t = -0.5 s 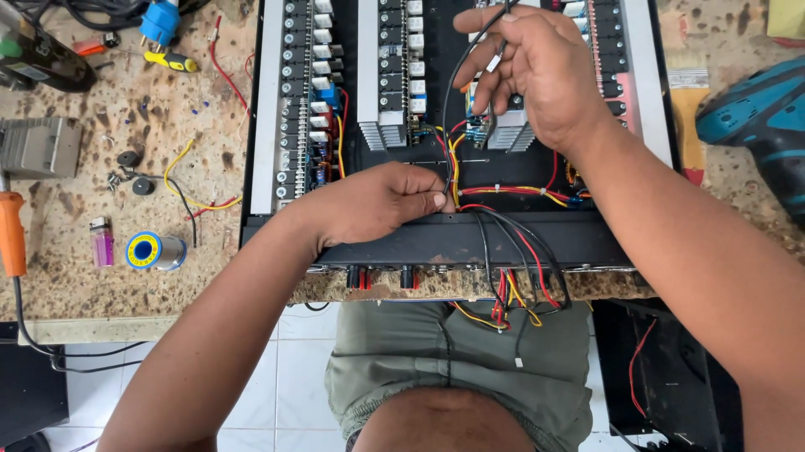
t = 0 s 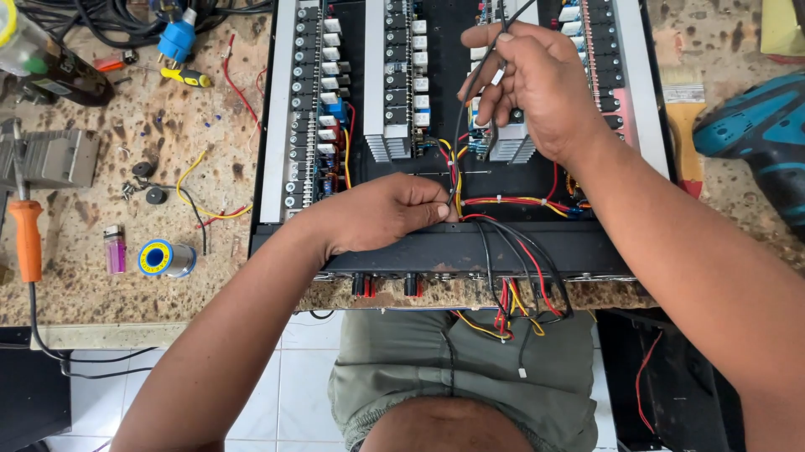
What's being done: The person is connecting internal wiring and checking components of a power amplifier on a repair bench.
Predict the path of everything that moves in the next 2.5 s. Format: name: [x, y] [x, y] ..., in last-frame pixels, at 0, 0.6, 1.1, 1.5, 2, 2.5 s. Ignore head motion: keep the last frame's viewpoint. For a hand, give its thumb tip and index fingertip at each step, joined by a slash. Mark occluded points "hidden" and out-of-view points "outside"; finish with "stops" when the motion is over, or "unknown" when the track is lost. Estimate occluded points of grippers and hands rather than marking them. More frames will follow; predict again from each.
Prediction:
thin black cable with white connector: [475, 75] [479, 74] [480, 79] [472, 82] [458, 74] [452, 70]
right hand: [503, 43]/[464, 43] [509, 39]/[476, 18] [502, 22]/[481, 86] [499, 31]/[473, 48] [496, 39]/[496, 30] [531, 14]/outside

